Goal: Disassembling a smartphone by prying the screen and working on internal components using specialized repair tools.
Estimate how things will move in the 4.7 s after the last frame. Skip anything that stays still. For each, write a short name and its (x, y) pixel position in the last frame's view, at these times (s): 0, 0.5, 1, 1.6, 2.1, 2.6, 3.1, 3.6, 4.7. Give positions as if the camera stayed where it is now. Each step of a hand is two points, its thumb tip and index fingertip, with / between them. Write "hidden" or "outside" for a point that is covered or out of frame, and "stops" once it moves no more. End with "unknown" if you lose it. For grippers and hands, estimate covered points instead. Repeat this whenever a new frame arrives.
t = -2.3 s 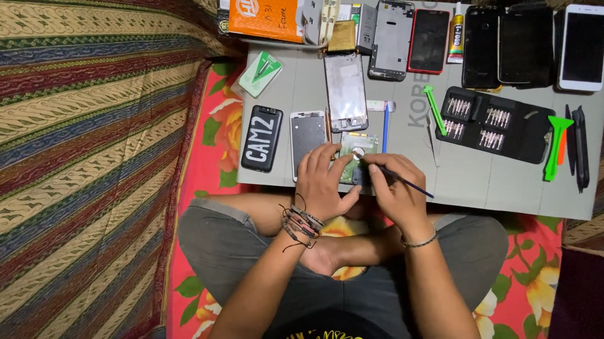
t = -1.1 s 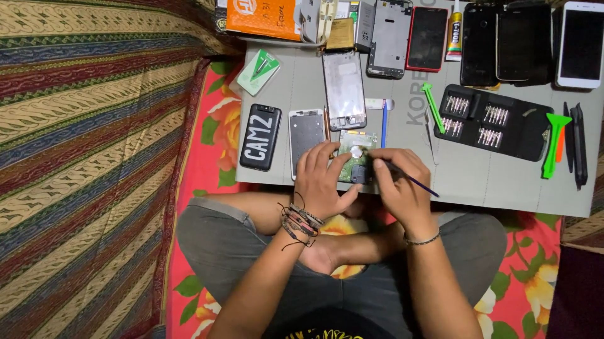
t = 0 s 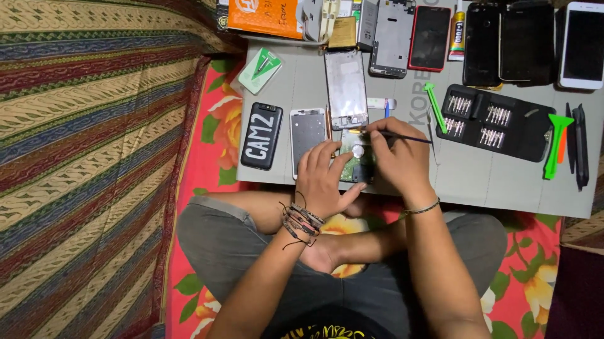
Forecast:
thin dark-handled brush: (395, 135) (410, 135) (420, 142) (421, 149) (423, 167) (428, 183) (429, 192) (421, 200) (418, 203)
right hand: (376, 133)/(369, 131) (386, 137)/(377, 134) (394, 141)/(386, 138) (400, 146)/(392, 143) (397, 162)/(388, 158) (401, 177)/(391, 173) (405, 186)/(396, 181) (403, 187)/(393, 185) (398, 192)/(390, 191)

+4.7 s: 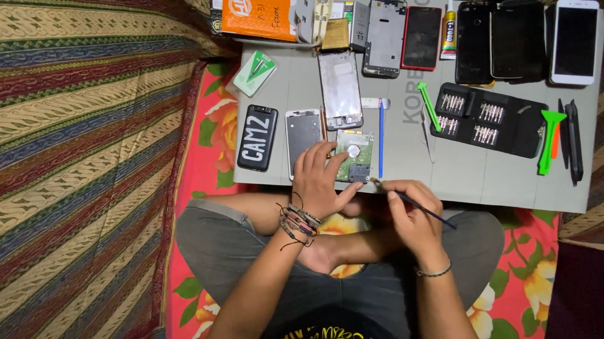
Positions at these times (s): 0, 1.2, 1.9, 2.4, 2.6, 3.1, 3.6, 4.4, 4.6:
thin dark-handled brush: (413, 202) (409, 198) (417, 195) (411, 194) (405, 195) (399, 197) (405, 198) (401, 187) (402, 173)
right hand: (393, 192)/(385, 191) (380, 191)/(371, 186) (394, 190)/(386, 186) (388, 181)/(381, 179) (382, 185)/(374, 180) (375, 189)/(368, 185) (380, 190)/(373, 185) (379, 175)/(371, 172) (384, 164)/(375, 160)

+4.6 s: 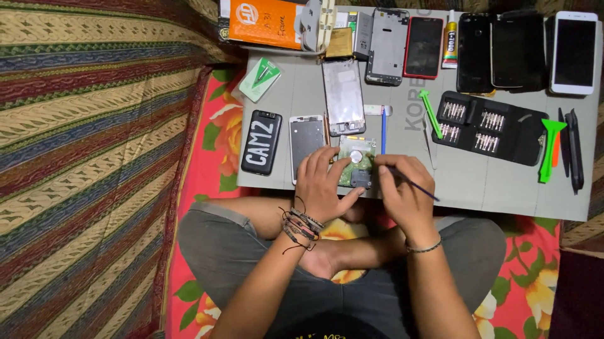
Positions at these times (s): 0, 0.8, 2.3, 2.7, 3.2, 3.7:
thin dark-handled brush: (403, 177) (381, 153) (402, 144) (409, 145) (410, 151) (409, 164)
right hand: (385, 168)/(376, 164) (361, 149)/(356, 146) (382, 144)/(375, 140) (388, 144)/(382, 140) (392, 148)/(385, 144) (386, 163)/(380, 158)

